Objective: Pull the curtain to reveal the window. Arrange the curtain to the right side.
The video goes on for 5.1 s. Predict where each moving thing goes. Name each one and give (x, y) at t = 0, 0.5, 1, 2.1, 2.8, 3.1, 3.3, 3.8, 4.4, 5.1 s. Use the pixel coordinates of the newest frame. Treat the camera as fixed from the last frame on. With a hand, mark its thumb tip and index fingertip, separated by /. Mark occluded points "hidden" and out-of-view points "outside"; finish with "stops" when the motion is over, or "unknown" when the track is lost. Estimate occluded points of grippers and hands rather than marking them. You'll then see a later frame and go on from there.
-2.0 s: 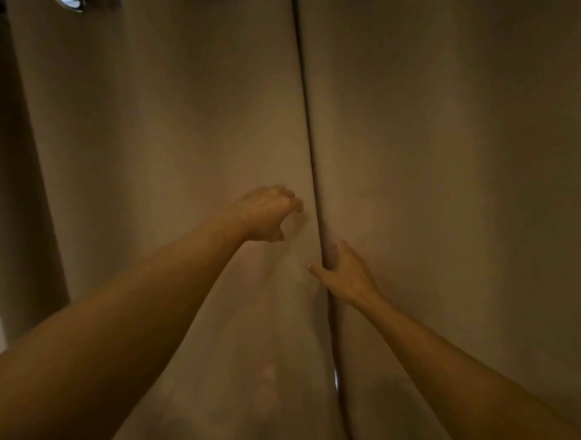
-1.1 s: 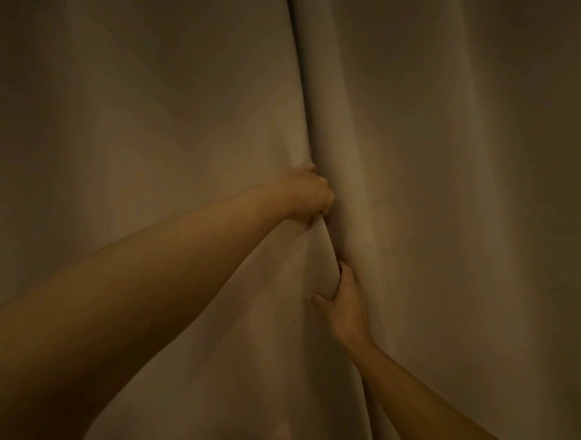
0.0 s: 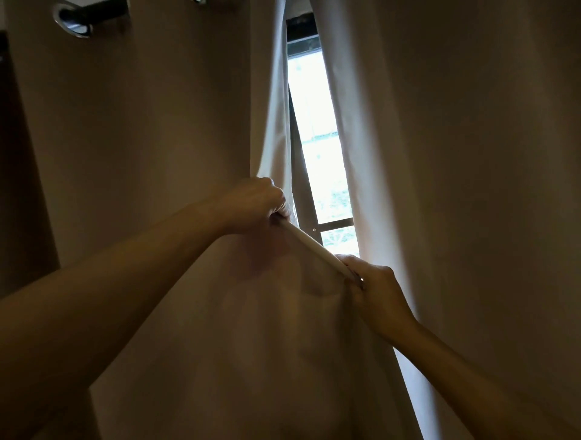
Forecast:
beige grommet curtain panel: (186, 200) (148, 265) (111, 278) (54, 280) outside outside outside (0, 292) (0, 292) hidden
left hand: (272, 218)/(290, 222) (228, 223)/(255, 230) (162, 231)/(198, 235) (23, 252)/(72, 255) outside outside outside outside/(19, 273) (150, 241)/(159, 240) (328, 206)/(327, 186)
right hand: (337, 273)/(328, 263) (299, 271)/(300, 270) (250, 274)/(247, 280) (128, 291)/(134, 293) (53, 310)/(56, 312) (29, 318)/(25, 315) (13, 321)/(9, 326) (8, 339)/(34, 310) (218, 277)/(240, 261) (379, 240)/(406, 205)

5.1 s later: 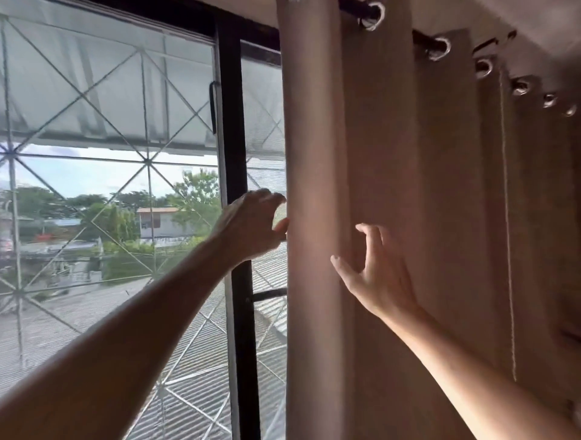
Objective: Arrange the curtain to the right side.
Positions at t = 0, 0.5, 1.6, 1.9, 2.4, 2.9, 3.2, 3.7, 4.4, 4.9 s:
beige grommet curtain panel: (422, 227) (422, 227) (386, 218) (406, 211) (457, 205) (501, 199) (502, 203) (514, 201) (542, 205) (550, 187)
left hand: (290, 217)/(284, 196) (349, 194)/(321, 160) (347, 186)/(335, 140) (364, 184)/(355, 137) (416, 175)/(408, 136) (451, 176)/(444, 137) (462, 178)/(458, 140) (486, 177)/(483, 145) (520, 171)/(513, 145) (519, 175)/(516, 144)
right hand: (334, 256)/(357, 227) (327, 266)/(365, 231) (368, 262)/(369, 234) (393, 258)/(389, 240) (449, 246)/(444, 231) (492, 239)/(493, 237) (504, 237)/(501, 235) (522, 233)/(525, 234) (557, 220)/(553, 218) (548, 218)/(544, 214)

